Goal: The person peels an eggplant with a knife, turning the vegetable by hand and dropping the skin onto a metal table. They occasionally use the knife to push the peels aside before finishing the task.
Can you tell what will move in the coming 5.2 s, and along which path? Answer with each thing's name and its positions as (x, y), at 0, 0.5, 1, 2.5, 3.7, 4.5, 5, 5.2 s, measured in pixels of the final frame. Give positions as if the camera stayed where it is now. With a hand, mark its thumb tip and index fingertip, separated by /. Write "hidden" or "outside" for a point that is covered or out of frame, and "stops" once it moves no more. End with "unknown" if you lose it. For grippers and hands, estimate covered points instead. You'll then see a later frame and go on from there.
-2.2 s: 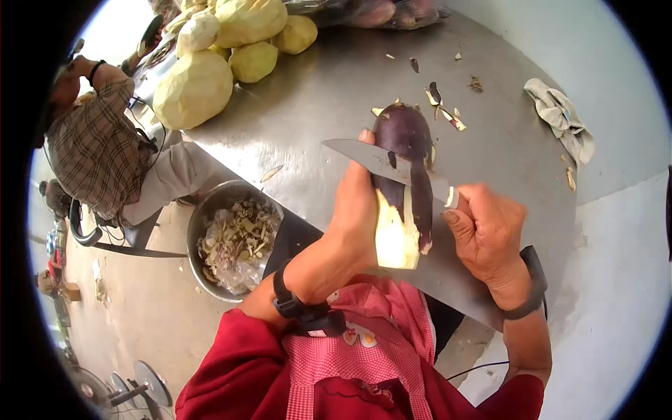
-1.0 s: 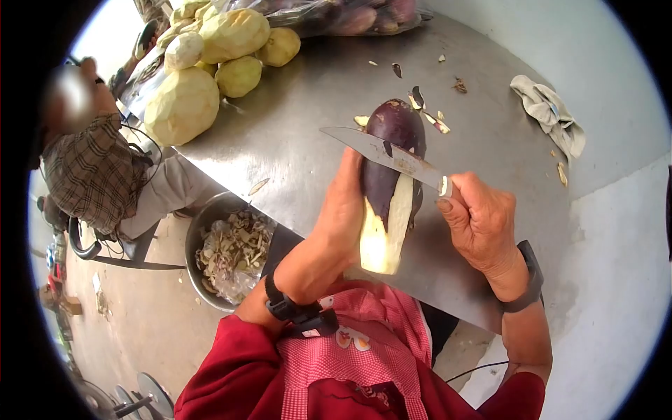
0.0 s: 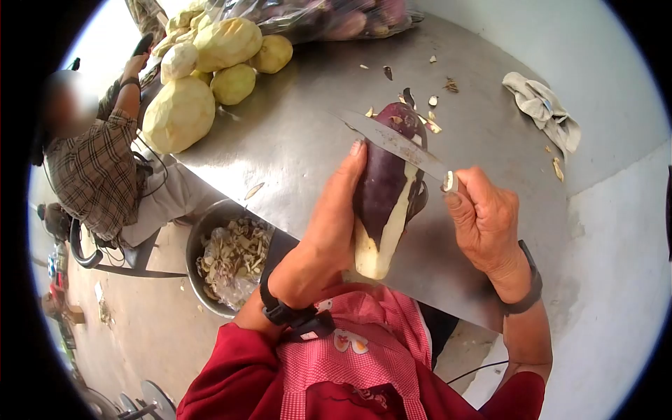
purple eggplant: (388, 189) (392, 195) (396, 198) (278, 179) (329, 171) (378, 162) (390, 198) (386, 198)
kitchen knife: (412, 153) (436, 141) (459, 122) (382, 199) (341, 249) (470, 134) (429, 160) (399, 169)
long dark strip of eggplant peel: (419, 199) (413, 219) hidden (388, 259) (443, 197) stops
left hand: (343, 140)/(399, 149) (353, 141)/(405, 161) (352, 142)/(403, 163) (219, 133)/(303, 120) (279, 126)/(340, 128) (376, 196)/(370, 121) (374, 203)/(399, 147) (376, 216)/(394, 150)
right hand: (439, 188)/(456, 187) (458, 172)/(470, 177) (473, 151)/(475, 165) (402, 251)/(425, 232) (376, 273)/(405, 257) (482, 173)/(445, 188) (448, 192)/(450, 187) (432, 207)/(444, 199)

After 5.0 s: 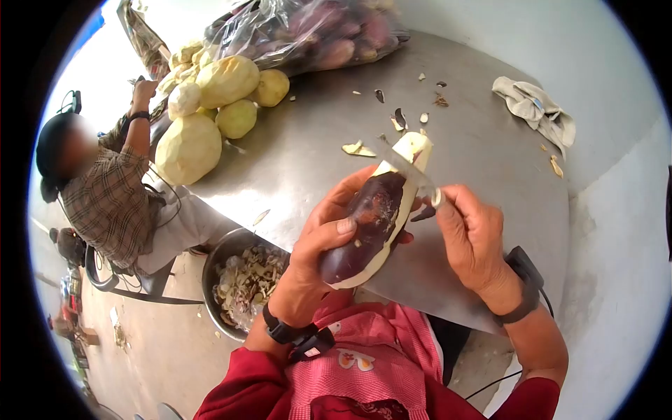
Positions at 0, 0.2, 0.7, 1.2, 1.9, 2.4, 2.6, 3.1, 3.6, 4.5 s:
purple eggplant: (376, 213) (372, 214) (375, 216) (359, 210) (370, 208) (388, 225) (384, 214) (373, 194) (353, 183) (332, 206)
kitchen knife: (413, 174) (385, 186) (400, 165) (446, 135) (446, 130) (441, 128) (446, 128) (441, 128) (426, 139) (371, 187)
left hand: (356, 218)/(384, 166) (359, 229)/(380, 169) (359, 233)/(377, 166) (314, 212)/(369, 168) (315, 199)/(384, 175) (318, 191)/(393, 195) (288, 172)/(385, 177) (300, 185)/(358, 166) (262, 157)/(326, 150) (279, 148)/(337, 152)
right hand: (433, 202)/(437, 198) (419, 218)/(431, 209) (428, 197)/(448, 195) (462, 164)/(456, 188) (463, 164)/(469, 173) (459, 168)/(445, 182) (463, 166)/(450, 185) (457, 167)/(446, 182) (453, 174)/(429, 194) (407, 222)/(420, 215)

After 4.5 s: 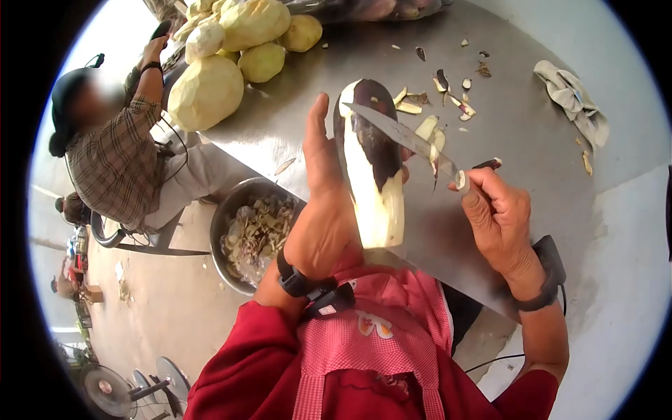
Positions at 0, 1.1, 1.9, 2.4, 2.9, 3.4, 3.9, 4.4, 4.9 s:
purple eggplant: (371, 162) (364, 149) (360, 147) (365, 154) (391, 166) (394, 169) (395, 171) (408, 177) (411, 178)
kitchen knife: (418, 146) (382, 204) (367, 235) (412, 158) (378, 215) (377, 217) (388, 192) (405, 168) (479, 121)
left hand: (318, 92)/(380, 103) (322, 97)/(379, 96) (314, 97)/(372, 96) (318, 101)/(374, 99) (346, 104)/(404, 115) (352, 106)/(411, 121) (349, 108)/(409, 120) (362, 111)/(417, 120) (373, 106)/(427, 127)
right hand: (455, 191)/(465, 185) (419, 241)/(438, 221) (411, 257)/(433, 234) (442, 210)/(460, 200) (421, 239)/(441, 222) (420, 242)/(442, 223) (432, 221)/(456, 206) (444, 202)/(468, 194) (492, 147)/(502, 156)

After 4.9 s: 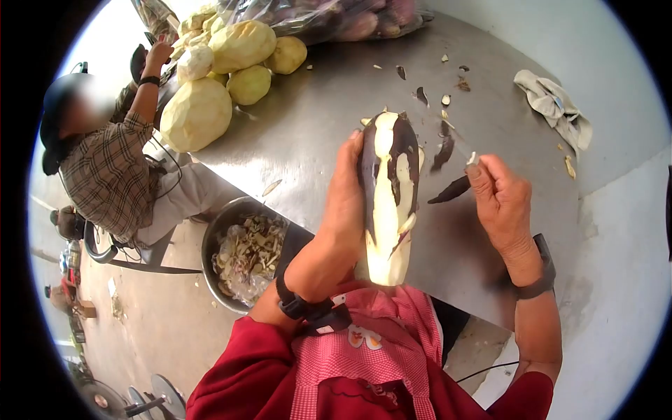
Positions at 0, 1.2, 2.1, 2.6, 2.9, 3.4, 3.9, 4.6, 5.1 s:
purple eggplant: (390, 195) (396, 185) (398, 185) (400, 187) (399, 189) (402, 188) (405, 186) (405, 192) (394, 190)
kitchen knife: (455, 136) (408, 165) (421, 152) (399, 170) (448, 131) (419, 155) (416, 154) (435, 143) (451, 123)
left hand: (352, 129)/(403, 146) (359, 125)/(404, 131) (356, 128)/(409, 142) (360, 126)/(405, 138) (363, 129)/(413, 143) (360, 130)/(412, 141) (363, 129)/(411, 135) (361, 132)/(416, 150) (351, 127)/(413, 146)
right hand: (467, 161)/(479, 169) (439, 195)/(458, 190) (454, 178)/(470, 186) (432, 202)/(454, 197) (464, 166)/(478, 171) (448, 185)/(464, 188) (449, 189)/(462, 189) (461, 180)/(470, 186) (477, 162)/(473, 176)

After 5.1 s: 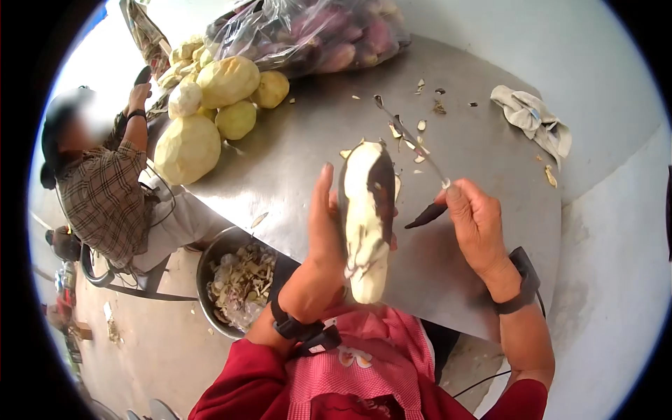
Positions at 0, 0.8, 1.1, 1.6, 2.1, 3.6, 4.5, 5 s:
purple eggplant: (368, 218) (385, 208) (352, 205) (354, 206) (356, 210) (360, 216) stops
kitchen knife: (420, 150) (384, 199) (424, 143) (347, 246) (346, 248) (388, 193) (355, 232) (383, 199)
left hand: (326, 163)/(384, 176) (332, 176)/(372, 164) (318, 159)/(363, 154) (317, 161)/(360, 166) (318, 167)/(365, 169) (324, 169)/(365, 177) (328, 174)/(369, 169) (329, 177)/(369, 173)
right hand: (446, 185)/(446, 198) (398, 232)/(410, 204) (438, 187)/(444, 171) (383, 264)/(401, 252) (384, 265)/(401, 252) (413, 216)/(429, 220) (392, 248)/(413, 239) (415, 217)/(422, 227)

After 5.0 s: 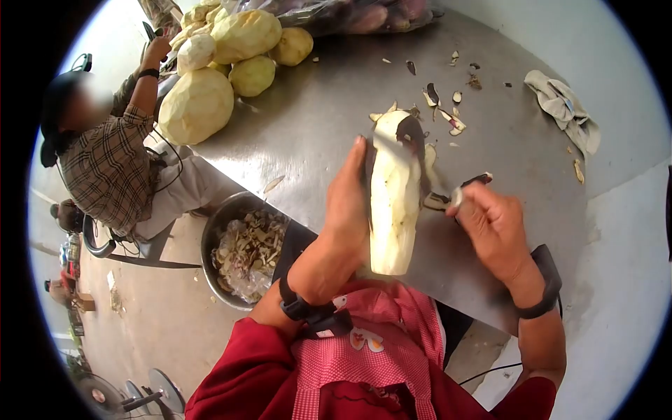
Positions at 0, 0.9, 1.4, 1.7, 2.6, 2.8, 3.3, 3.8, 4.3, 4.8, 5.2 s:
purple eggplant: (395, 191) (394, 186) (393, 187) (394, 192) (399, 202) (403, 201) stops
kitchen knife: (422, 170) (366, 250) (382, 219) (452, 151) (459, 139) (447, 151) (410, 175) (408, 175) (442, 150) (452, 150) (430, 155)
left hand: (360, 140)/(406, 140) (352, 137)/(395, 137) (350, 135)/(398, 133) (356, 139)/(400, 141) (364, 142)/(413, 148) (368, 140)/(416, 149) (370, 138)/(409, 154) (373, 142)/(413, 155) (369, 145)/(415, 154) (372, 141)/(416, 144) (370, 138)/(415, 144)
right hand: (458, 195)/(461, 206) (406, 264)/(435, 253) (419, 236)/(448, 230) (469, 181)/(472, 192) (469, 173)/(486, 184) (467, 182)/(482, 194) (441, 211)/(465, 211) (442, 207)/(466, 209) (469, 181)/(480, 191) (470, 181)/(480, 192) (461, 187)/(471, 197)

